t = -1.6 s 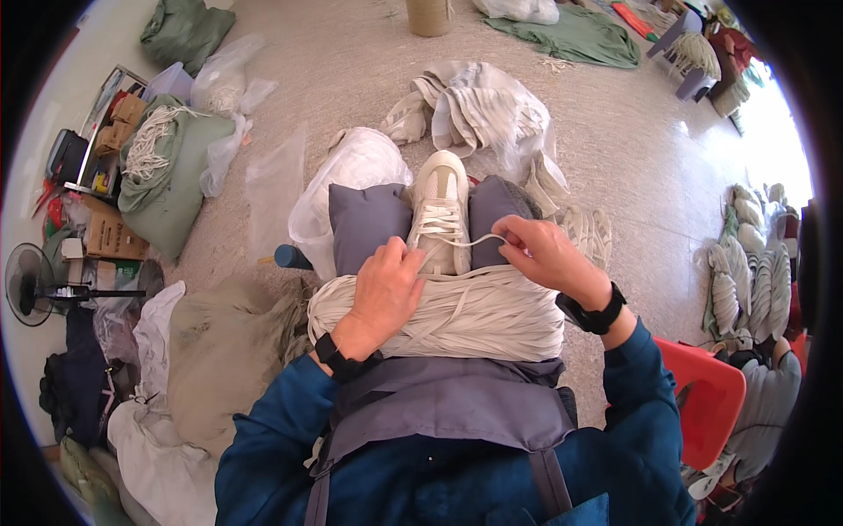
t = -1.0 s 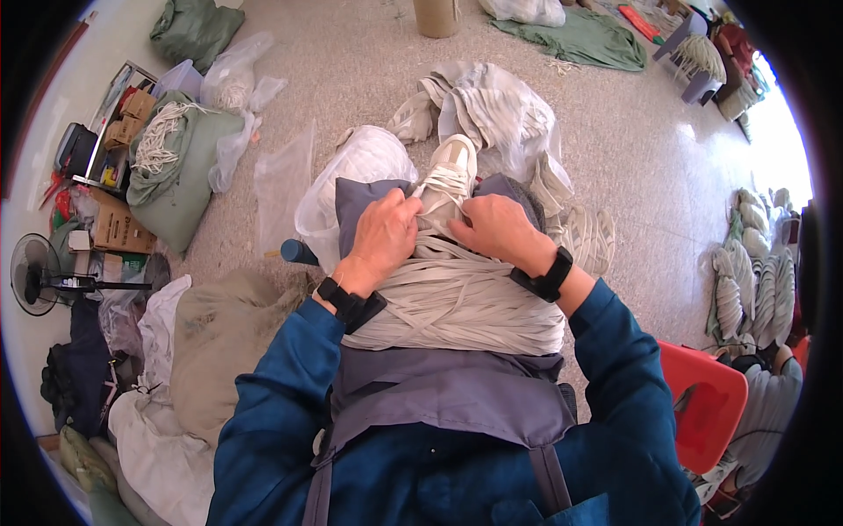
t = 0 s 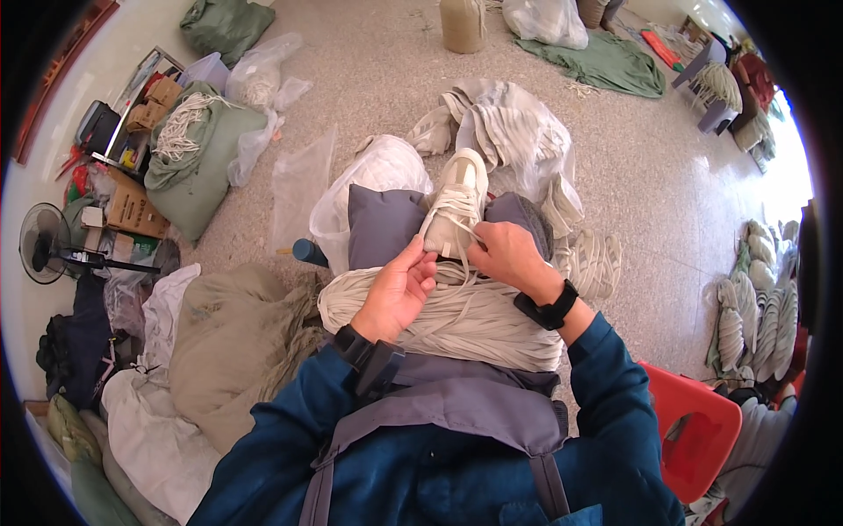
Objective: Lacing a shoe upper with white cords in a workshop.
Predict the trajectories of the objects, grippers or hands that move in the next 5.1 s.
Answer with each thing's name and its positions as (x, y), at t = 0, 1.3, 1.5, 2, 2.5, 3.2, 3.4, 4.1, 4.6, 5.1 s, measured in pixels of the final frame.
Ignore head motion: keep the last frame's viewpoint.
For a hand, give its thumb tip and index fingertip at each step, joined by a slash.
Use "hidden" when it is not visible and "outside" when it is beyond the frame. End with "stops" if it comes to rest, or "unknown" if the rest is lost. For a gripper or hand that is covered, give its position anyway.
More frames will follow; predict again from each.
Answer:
beige shoe upper: (456, 204) (468, 222) (453, 236) (473, 205) (468, 215) (462, 222) (463, 218) (460, 205) (472, 195) (465, 205)
white shoelace: (452, 213) (453, 222) (404, 217) (444, 214) (464, 233) (438, 213) (435, 220) (425, 218) (419, 214) (439, 217)
left hand: (418, 239)/(426, 246) (459, 237)/(471, 233) (454, 227)/(470, 229) (462, 230)/(478, 227) (447, 233)/(461, 230) (455, 231)/(469, 225) (452, 230)/(466, 224) (451, 241)/(465, 234) (436, 233)/(451, 230) (442, 236)/(456, 227)
right hand: (474, 243)/(485, 246) (468, 242)/(478, 247) (390, 193)/(400, 213) (471, 223)/(480, 229) (544, 261)/(546, 267) (470, 189)/(472, 195) (472, 219)/(474, 220) (471, 239)/(466, 233) (450, 234)/(455, 228) (458, 246)/(477, 242)

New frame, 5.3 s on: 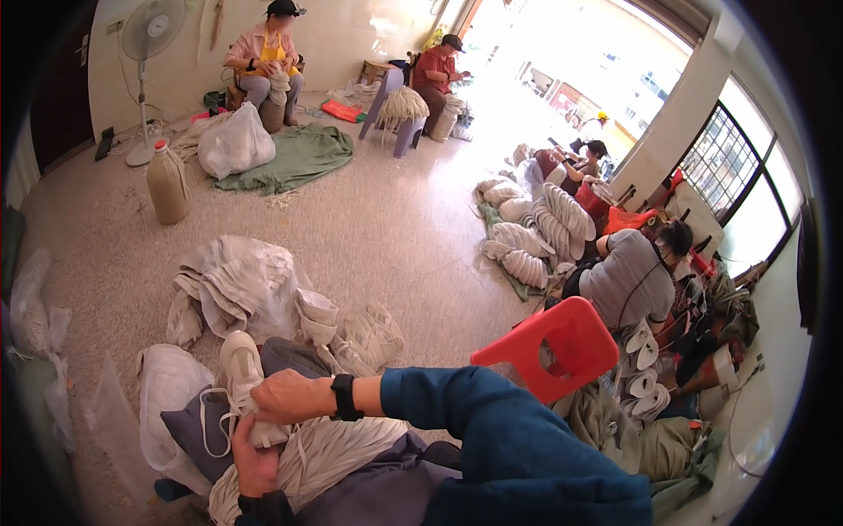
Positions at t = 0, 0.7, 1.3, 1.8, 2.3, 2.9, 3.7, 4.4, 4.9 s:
white shoelace: (230, 408) (253, 400) (262, 397) (297, 382) (258, 399) (265, 400) (267, 400) (279, 403) (301, 386)
right hand: (261, 415)/(272, 400) (327, 379)/(335, 381) (313, 382)/(328, 379) (422, 342)/(431, 337) (294, 407)/(303, 403) (300, 413)/(302, 414) (297, 403)/(296, 401) (348, 337)/(344, 355) (537, 233)/(536, 251)

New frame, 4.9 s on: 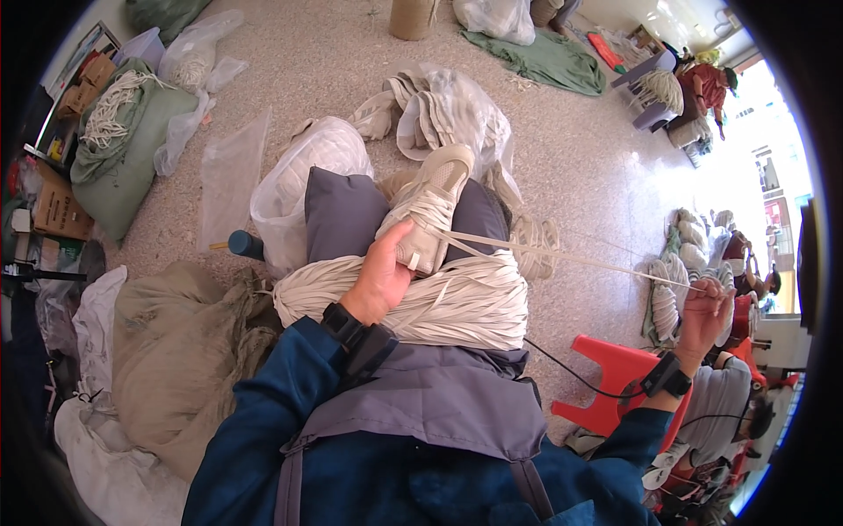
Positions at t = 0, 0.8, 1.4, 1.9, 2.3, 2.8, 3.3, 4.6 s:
white shoelace: (461, 238) (428, 218) (429, 218) (427, 217) (414, 212) (403, 215) (439, 226) (422, 211)
left hand: (410, 219)/(419, 212) (416, 230)/(428, 219) (419, 232)/(430, 217) (420, 229)/(431, 219) (411, 228)/(426, 222) (402, 269)/(404, 267) (408, 227)/(417, 216) (398, 223)/(395, 209)
right hand: (732, 290)/(723, 303) (442, 238)/(444, 243) (446, 236)/(451, 236) (445, 239)/(448, 234) (429, 226)/(433, 221) (391, 103)/(384, 115) (459, 256)/(477, 211) (453, 236)/(462, 241)

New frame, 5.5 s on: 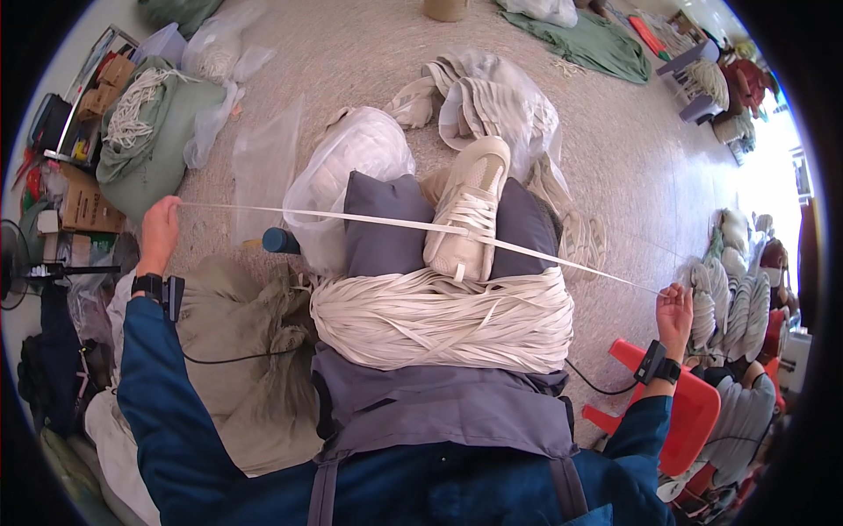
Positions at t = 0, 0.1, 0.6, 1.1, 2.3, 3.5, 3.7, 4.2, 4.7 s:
left hand: (177, 204)/(179, 200) (189, 194)/(186, 194) (440, 222)/(436, 223) (451, 224)/(447, 219) (477, 249)/(483, 234) (450, 238)/(456, 226) (398, 232)/(397, 231) (291, 310)/(288, 311) (398, 266)/(390, 237)
right hand: (687, 287)/(681, 286) (677, 283)/(672, 282) (496, 262)/(486, 260) (516, 258)/(515, 258) (497, 247)/(501, 242) (484, 270)/(499, 262) (488, 262)/(506, 253) (491, 248)/(494, 236) (501, 236)/(497, 228)

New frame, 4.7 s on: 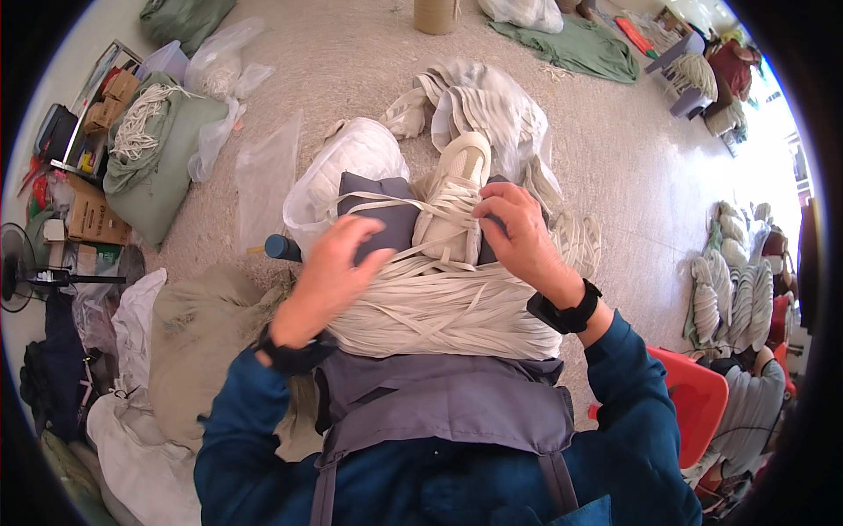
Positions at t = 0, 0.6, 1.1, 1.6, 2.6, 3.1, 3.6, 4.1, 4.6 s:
white shoelace: (441, 209) (429, 204) (453, 211) (446, 204) (454, 225) (455, 226) (455, 228) (461, 279) (454, 209)
left hand: (387, 256)/(378, 229) (431, 216)/(427, 213) (429, 217)/(422, 212) (419, 195)/(421, 199) (433, 216)/(429, 221) (428, 225)/(423, 215) (428, 222)/(432, 204) (460, 227)/(466, 219) (351, 172)/(376, 158)
right hand: (485, 225)/(479, 217) (453, 220)/(452, 212) (601, 282)/(602, 277) (467, 244)/(478, 213) (493, 249)/(507, 250) (540, 284)/(552, 285) (511, 321)/(519, 319) (497, 330)/(493, 325) (546, 280)/(542, 294)

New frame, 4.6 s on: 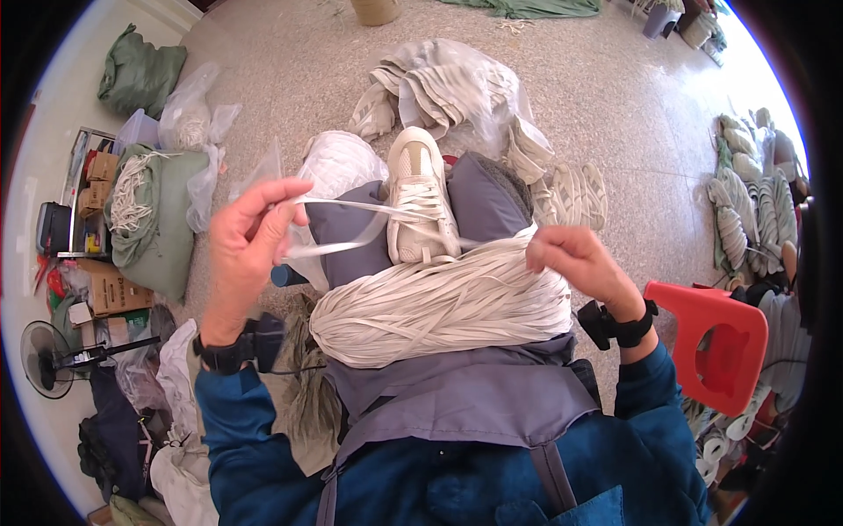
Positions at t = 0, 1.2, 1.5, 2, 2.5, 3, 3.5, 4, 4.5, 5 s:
white shoelace: (403, 213) (415, 216) (414, 216) (413, 212) (412, 212) (409, 203) (403, 213) (409, 204) (420, 209) (420, 212)
left hand: (288, 211)/(306, 190) (395, 218)/(394, 222) (392, 227)/(389, 233) (404, 228)/(395, 233) (448, 250)/(444, 227) (439, 229)/(444, 220) (314, 267)/(315, 271) (392, 230)/(390, 220) (413, 235)/(416, 222) (415, 233)/(407, 227)
right hand: (530, 257)/(532, 271) (504, 219)/(498, 221) (481, 227)/(480, 228) (474, 218)/(473, 217) (466, 224)/(467, 221) (455, 224)/(458, 215) (448, 227)/(449, 207) (442, 222)/(445, 219) (452, 249)/(450, 247) (439, 231)/(440, 245)

